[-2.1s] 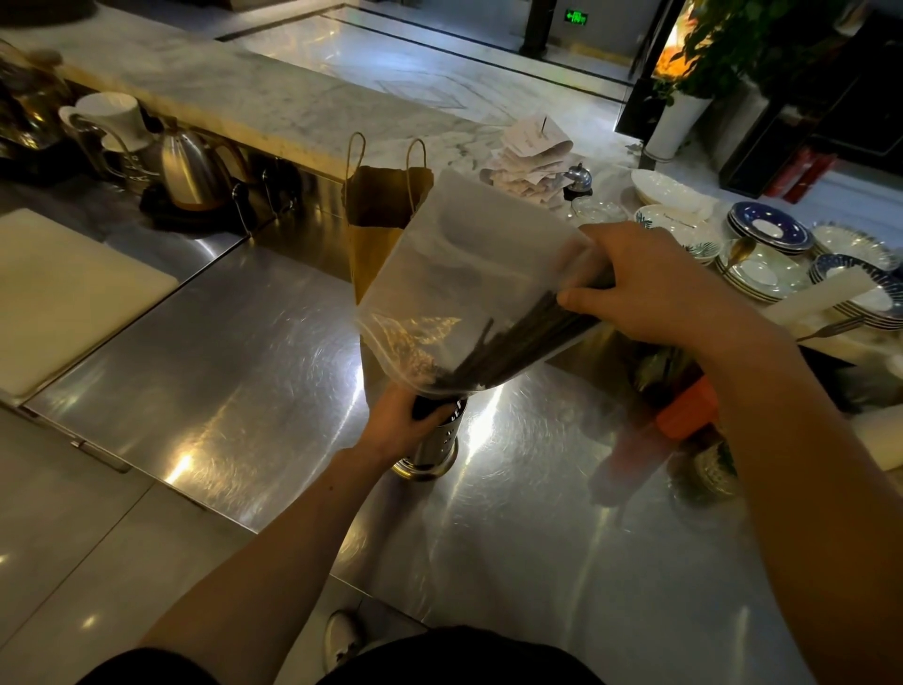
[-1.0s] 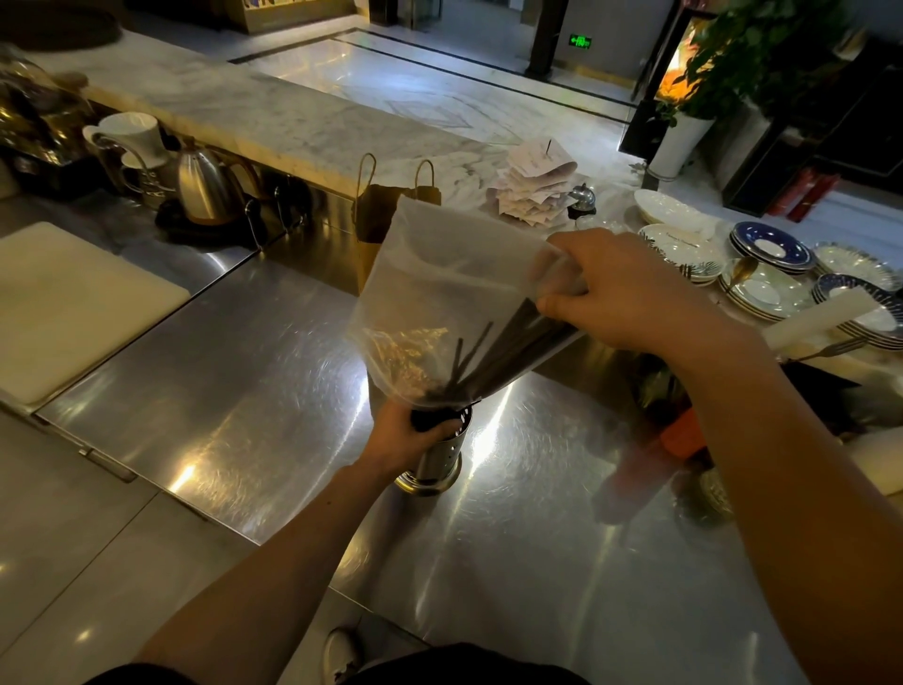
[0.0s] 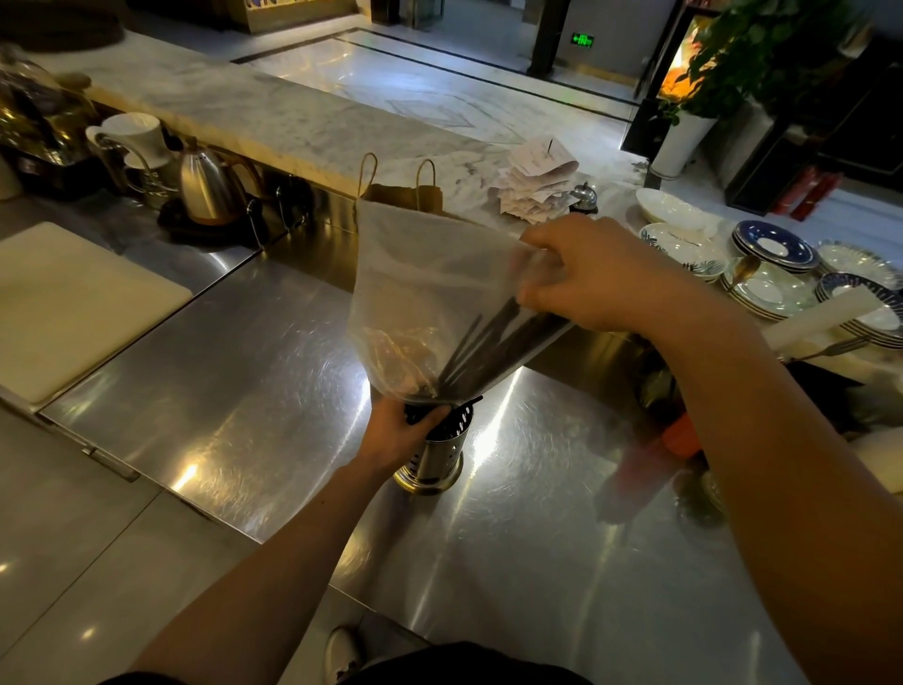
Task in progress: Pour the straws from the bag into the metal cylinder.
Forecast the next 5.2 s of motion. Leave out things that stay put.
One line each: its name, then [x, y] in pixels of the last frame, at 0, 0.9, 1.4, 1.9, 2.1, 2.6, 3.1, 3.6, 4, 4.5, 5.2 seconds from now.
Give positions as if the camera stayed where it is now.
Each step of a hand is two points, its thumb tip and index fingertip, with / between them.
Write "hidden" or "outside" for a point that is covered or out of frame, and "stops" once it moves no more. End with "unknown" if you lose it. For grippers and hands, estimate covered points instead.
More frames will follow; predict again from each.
bunch of black straws: [487, 356] [479, 360] [465, 381] [456, 392] [449, 401] [445, 406] [447, 410] [438, 410] stops
right hand: [516, 292]/[508, 246] [532, 290]/[503, 242] [527, 291]/[500, 255] [525, 292]/[501, 257] [530, 289]/[504, 250] [539, 285]/[509, 254] [546, 281]/[520, 247] [544, 272]/[512, 235] [525, 247]/[499, 228] [507, 257]/[485, 237] [519, 260]/[494, 237]

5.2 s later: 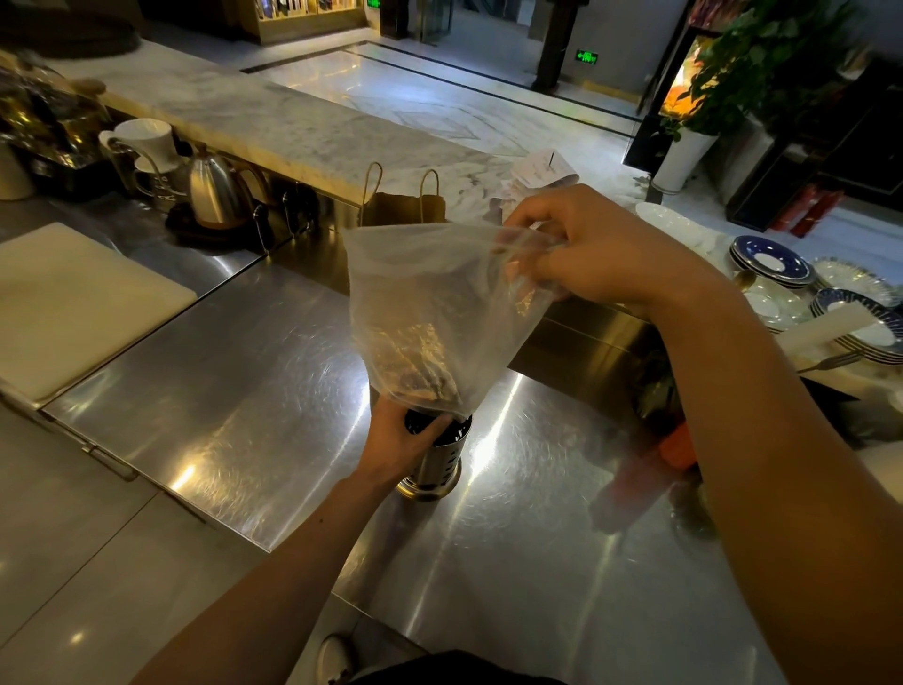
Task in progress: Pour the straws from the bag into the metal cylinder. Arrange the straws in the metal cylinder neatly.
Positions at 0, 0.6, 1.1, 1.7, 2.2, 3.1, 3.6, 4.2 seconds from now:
clear plastic bag: [440, 311] [476, 284] [566, 286] [575, 348] [580, 418] [549, 451] [500, 405] [500, 405]
left hand: [454, 418]/[436, 400] [468, 426]/[428, 376] [457, 427]/[418, 369] [416, 406]/[403, 376] [407, 411]/[408, 389] [410, 405]/[410, 388] [428, 440]/[403, 371] [443, 455]/[438, 382]
right hand: [517, 268]/[493, 245] [560, 259]/[544, 234] [651, 316]/[642, 295] [610, 412]/[599, 397] [585, 471]/[583, 467] [555, 521]/[562, 526] [525, 495]/[576, 481] [421, 454]/[461, 391]

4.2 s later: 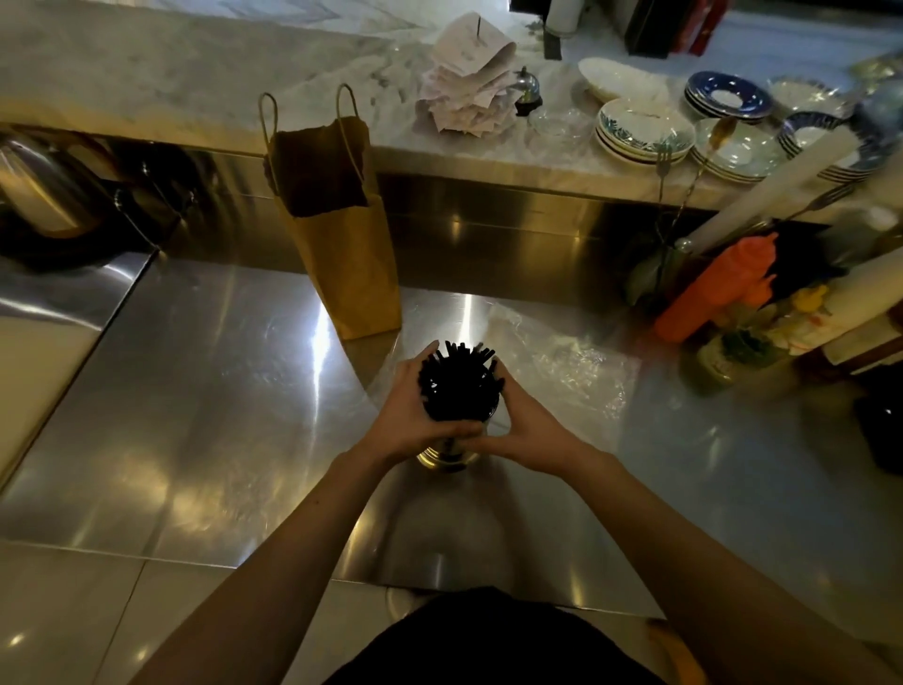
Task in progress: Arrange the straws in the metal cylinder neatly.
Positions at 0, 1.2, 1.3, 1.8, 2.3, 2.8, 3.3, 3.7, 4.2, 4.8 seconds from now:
bunch of black straws: [460, 384] [447, 391] [444, 389] [441, 390] [492, 337] [482, 270] [442, 324] [438, 336] [442, 335] [445, 330]
left hand: [479, 428]/[440, 349] [468, 392]/[456, 362] [460, 395]/[448, 360] [438, 383]/[407, 336] [449, 347]/[425, 293] [463, 307]/[476, 307] [438, 338]/[472, 363] [436, 354]/[468, 369] [443, 348]/[476, 365] [446, 340]/[479, 354]
right hand: [459, 440]/[476, 356] [466, 397]/[467, 374] [464, 392]/[466, 376] [463, 372]/[465, 369] [488, 300]/[495, 295] [471, 249]/[480, 237] [478, 264]/[481, 225] [491, 271]/[493, 243] [487, 279]/[487, 250] [489, 270]/[487, 255]

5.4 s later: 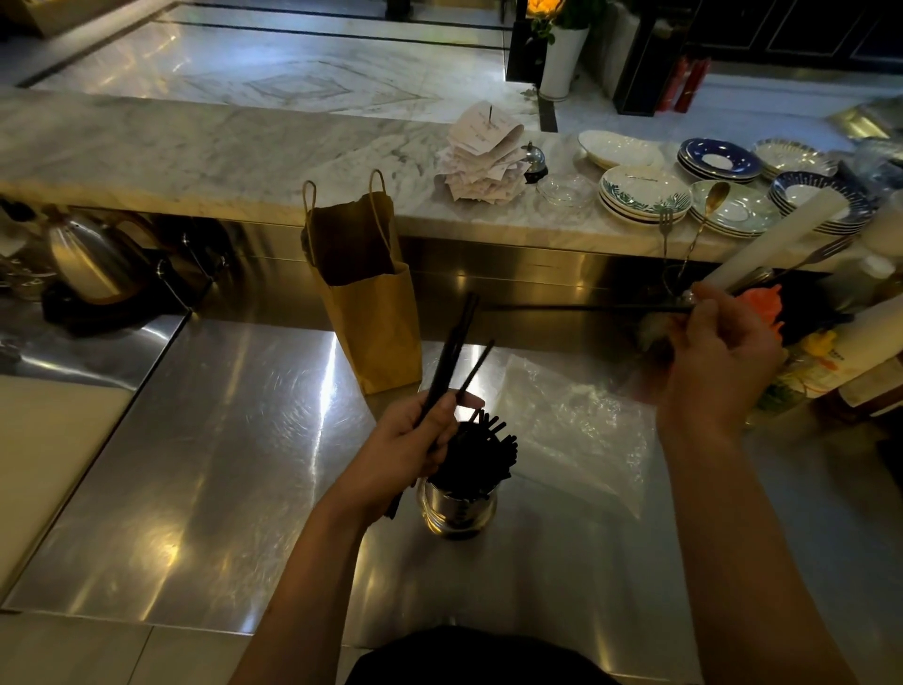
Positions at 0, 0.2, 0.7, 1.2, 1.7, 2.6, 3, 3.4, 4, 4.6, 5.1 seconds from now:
bunch of black straws: [439, 388] [426, 379] [391, 360] [442, 395] [466, 401] [431, 405] [404, 371] [408, 367] [469, 386] [455, 365] [456, 404]
left hand: [451, 395]/[479, 401] [444, 368]/[468, 387] [406, 356]/[429, 346] [458, 384]/[484, 396] [478, 406]/[509, 420] [450, 389]/[471, 390] [418, 364]/[440, 359] [423, 365]/[439, 360] [479, 400]/[501, 394] [457, 408]/[461, 376] [433, 451]/[427, 412]
right hand: [700, 302]/[694, 284] [591, 352]/[582, 349] [474, 419]/[472, 425] [503, 322]/[493, 301] [500, 321]/[508, 299] [598, 322]/[612, 320] [460, 411]/[476, 405] [453, 415]/[460, 402] [464, 357]/[446, 343] [449, 336]/[437, 329] [442, 380]/[431, 376]

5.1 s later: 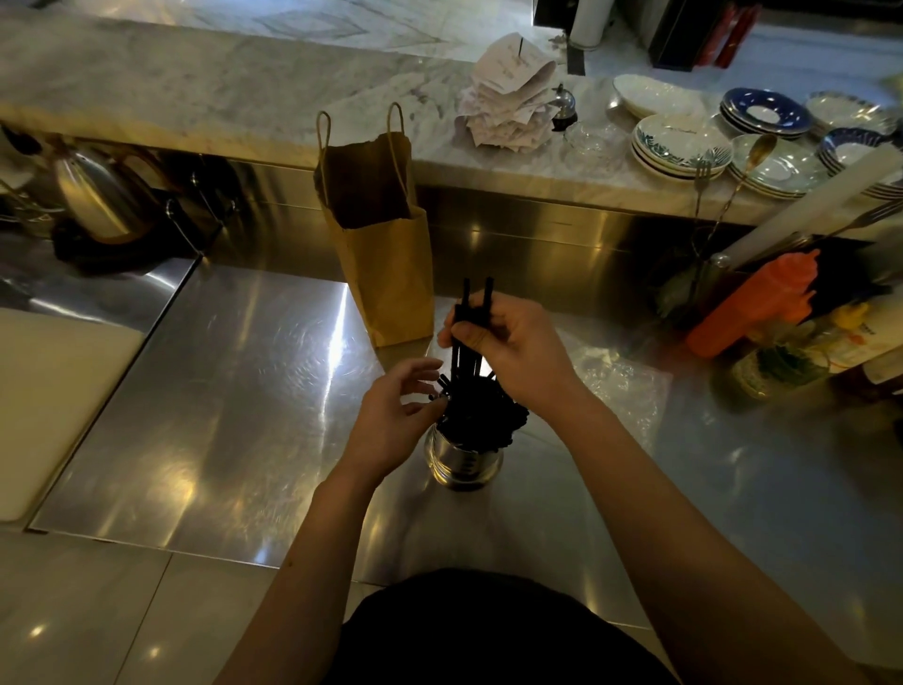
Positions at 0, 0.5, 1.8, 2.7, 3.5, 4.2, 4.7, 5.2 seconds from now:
bunch of black straws: [470, 353] [472, 399] [484, 411] [494, 397] [533, 300] [502, 340] stops
left hand: [444, 402]/[439, 362] [459, 380]/[452, 331] [477, 384]/[485, 375] [494, 382]/[490, 347] [520, 317]/[530, 324] [494, 355]/[513, 371] [500, 363]/[519, 382] [498, 356]/[519, 376]
right hand: [456, 328]/[445, 323] [462, 377]/[446, 370] [503, 409]/[508, 397] [520, 347]/[521, 351] [580, 218]/[569, 210] [554, 283]/[559, 251] [567, 272]/[564, 256] [558, 294]/[572, 256]

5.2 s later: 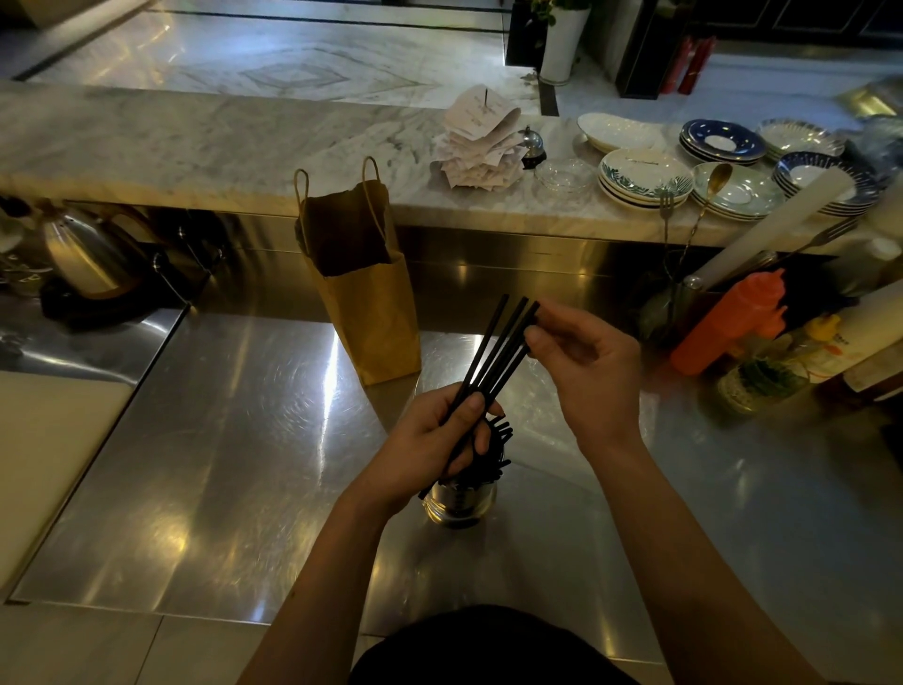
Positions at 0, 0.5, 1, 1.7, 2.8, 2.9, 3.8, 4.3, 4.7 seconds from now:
bunch of black straws: [483, 384] [488, 385] [485, 382] [491, 385] [499, 379] [499, 375] [434, 375] [478, 357] [484, 386]
left hand: [478, 396]/[500, 414] [485, 397]/[504, 414] [482, 394]/[503, 412] [485, 397]/[504, 413] [480, 406]/[502, 416] [468, 404]/[492, 413] [446, 332]/[451, 338] [489, 386]/[510, 397] [505, 409]/[524, 397]
right hand: [531, 333]/[541, 296] [536, 330]/[537, 313] [538, 337]/[539, 316] [539, 317]/[545, 292] [564, 292]/[563, 276] [595, 276]/[595, 261] [449, 402]/[441, 393] [470, 366]/[463, 337] [469, 388]/[466, 377]

